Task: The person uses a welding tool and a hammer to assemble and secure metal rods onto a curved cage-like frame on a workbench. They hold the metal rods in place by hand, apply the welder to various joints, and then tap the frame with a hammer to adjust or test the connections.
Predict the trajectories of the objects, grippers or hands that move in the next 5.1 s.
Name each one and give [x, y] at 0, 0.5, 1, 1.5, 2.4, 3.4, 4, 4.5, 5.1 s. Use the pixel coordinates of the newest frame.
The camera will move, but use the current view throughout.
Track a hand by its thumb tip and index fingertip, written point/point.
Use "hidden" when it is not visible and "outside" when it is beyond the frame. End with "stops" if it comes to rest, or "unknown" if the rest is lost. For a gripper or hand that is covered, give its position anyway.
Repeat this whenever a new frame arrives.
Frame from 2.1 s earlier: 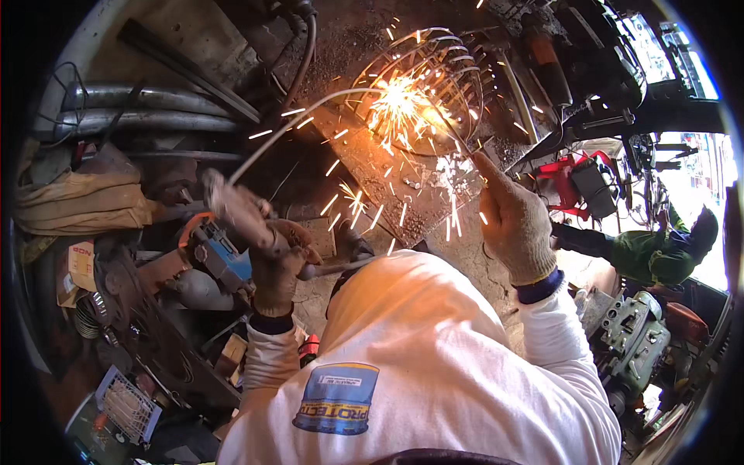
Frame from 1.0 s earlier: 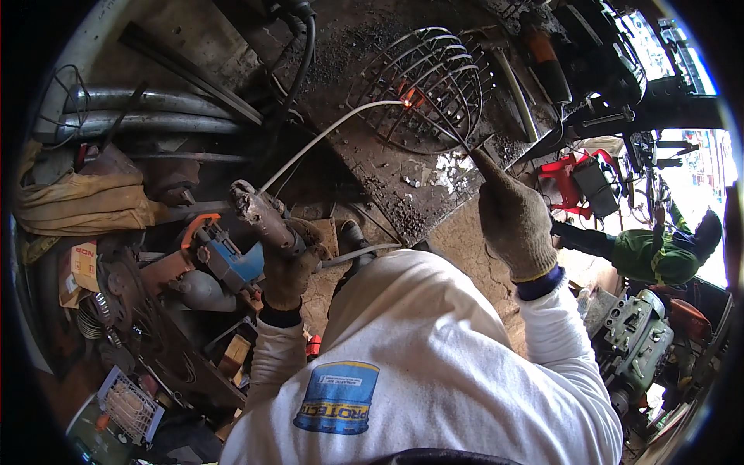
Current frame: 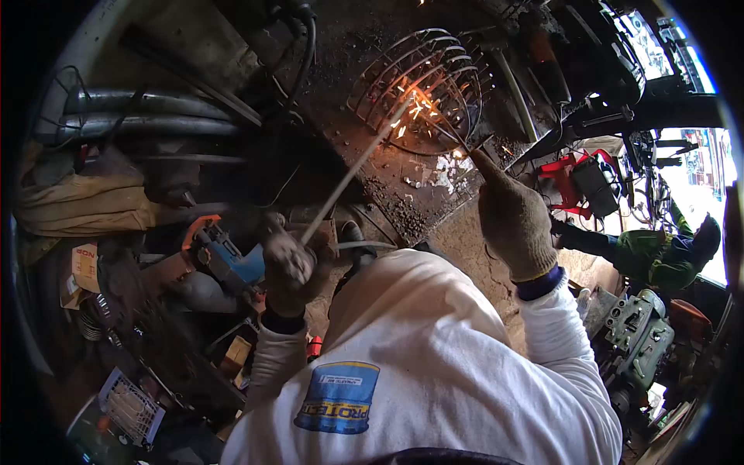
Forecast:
welding electrode holder: [287, 253] [262, 234] [343, 176] [540, 199] [522, 205] [527, 210] stops
left hand: [314, 250]/[310, 237] [314, 250]/[297, 225] [406, 234]/[384, 199] [513, 222]/[522, 183] [325, 5]/[325, 11] outside outside stops
right hand: [485, 190]/[475, 154] [482, 190]/[475, 151] [449, 214]/[462, 163] [499, 177]/[482, 155] [453, 230]/[450, 218] [460, 230]/[456, 223] stops

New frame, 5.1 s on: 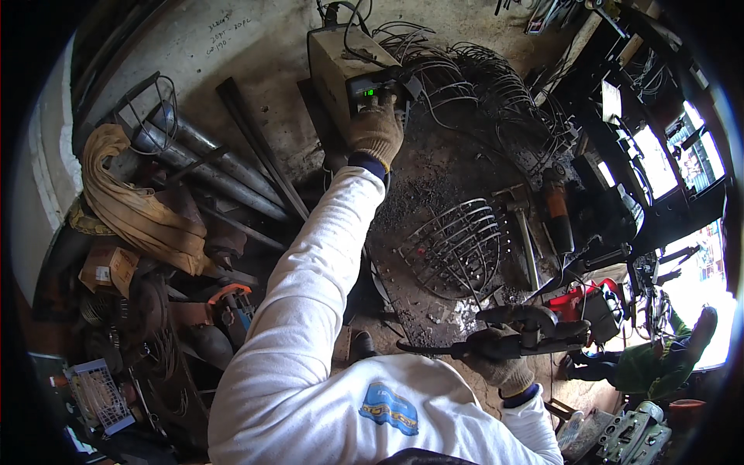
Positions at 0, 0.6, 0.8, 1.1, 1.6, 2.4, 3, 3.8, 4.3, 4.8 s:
welding electrode holder: [518, 343] [519, 343] [518, 342] [519, 342] [519, 341] [519, 341] [519, 342] [521, 339] [524, 337] [519, 323]
left hand: [397, 114]/[387, 96] [400, 116]/[388, 93] [399, 118]/[388, 95] [399, 118]/[389, 96] [397, 119]/[388, 93] [396, 119]/[387, 92] [418, 129]/[405, 105] [433, 242]/[429, 220] [493, 360]/[495, 322] [503, 349]/[495, 319]
right hand: [463, 361]/[462, 348] [465, 360]/[464, 346] [463, 360]/[462, 348] [464, 359]/[464, 347] [463, 358]/[463, 349] [462, 358]/[466, 350] [464, 359]/[465, 348] [464, 355]/[463, 345] [466, 351]/[477, 317] [471, 343]/[487, 307]

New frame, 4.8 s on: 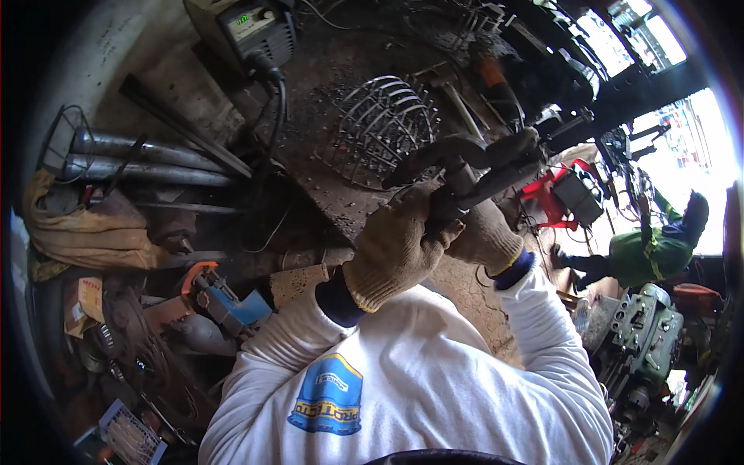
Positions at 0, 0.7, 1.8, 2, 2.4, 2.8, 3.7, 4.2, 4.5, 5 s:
welding electrode holder: [471, 192] [250, 98] [309, 85] [302, 91] [237, 165] [238, 272] [251, 266] stops
left hand: [458, 226]/[436, 191] [292, 149]/[280, 143] [322, 128]/[300, 122] [312, 136]/[297, 127] [287, 197]/[276, 190] [293, 283]/[280, 273] [298, 280]/[289, 276] stops
right hand: [423, 231]/[427, 183] [434, 202]/[427, 178] [434, 204]/[427, 178] [435, 203]/[428, 176] [439, 203]/[430, 178] [447, 206]/[436, 182] stops

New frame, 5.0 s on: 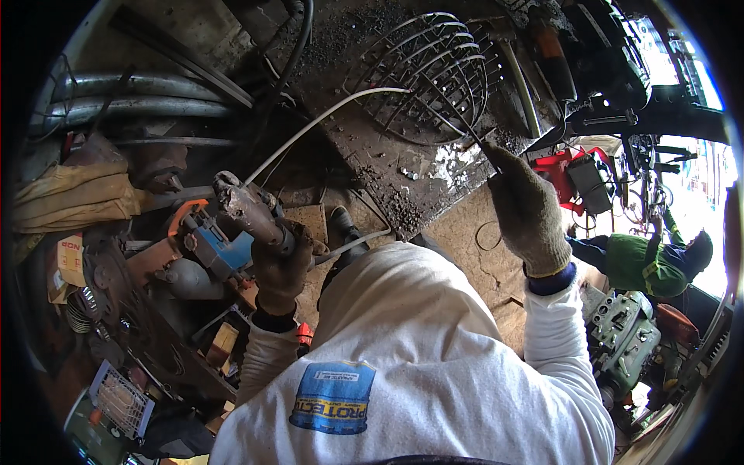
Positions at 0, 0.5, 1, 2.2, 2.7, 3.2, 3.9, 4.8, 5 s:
welding electrode holder: [252, 214] [250, 209] [230, 212] [251, 201] [252, 197] [237, 203] [250, 204] [231, 207] [240, 210]
thin metal rod: [457, 117] [475, 140] hidden [456, 118] [467, 128] [454, 119] stops
left hand: [304, 237]/[295, 234] [307, 242]/[302, 234] [250, 267]/[245, 239] [302, 232]/[293, 221] [310, 231]/[306, 226] [275, 230]/[274, 203] [304, 232]/[293, 225] [221, 238]/[244, 187] [267, 238]/[275, 214]

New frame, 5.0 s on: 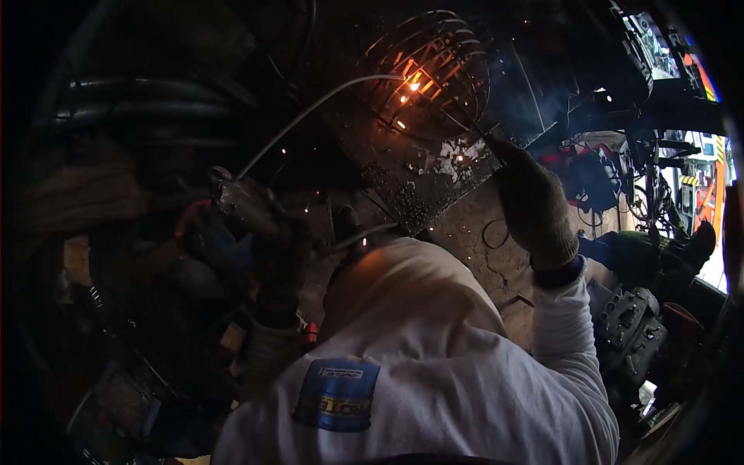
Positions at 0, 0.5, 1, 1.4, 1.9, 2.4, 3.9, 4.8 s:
welding electrode holder: [246, 206] [261, 205] [264, 202] [264, 200] [247, 205] [255, 204] [228, 199] [236, 214]
thin metal rod: [460, 112] [463, 114] [463, 114] [469, 121] [463, 113] [465, 115] [494, 148] [315, 208]
left hand: [273, 233]/[281, 210] [312, 229]/[304, 226] [312, 230]/[301, 226] [312, 225]/[308, 220] [306, 231]/[287, 210] [310, 228]/[301, 223] [293, 222]/[285, 217] [297, 215]/[285, 188]
right hand: [500, 172]/[490, 140] [502, 171]/[492, 142] [501, 172]/[493, 142] [499, 171]/[495, 145] [503, 176]/[491, 140] [504, 174]/[494, 143] [544, 239]/[541, 209] [485, 149]/[488, 125]

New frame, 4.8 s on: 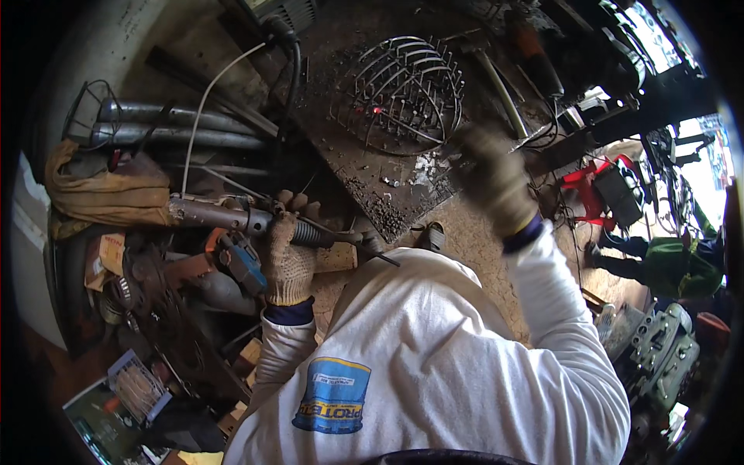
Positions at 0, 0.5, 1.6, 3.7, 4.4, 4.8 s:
welding electrode holder: [238, 219] [234, 244] [225, 238] [217, 235] [248, 248] [272, 242]
thin metal rod: [302, 217] [298, 239] [282, 234] [276, 236] [334, 235] [342, 223]
hammer with pale handle: [500, 88] [490, 68] [404, 196] [520, 96] [506, 115] [506, 115]
left hand: [285, 221]/[280, 201] [274, 235]/[272, 218] [266, 233]/[263, 219] [257, 238]/[255, 218] [303, 243]/[293, 214] [338, 237]/[311, 208]
right hand: [448, 155]/[446, 132] [494, 99]/[499, 103] [410, 192]/[425, 180] [512, 123]/[521, 115] [445, 256]/[423, 223] [427, 259]/[412, 251]

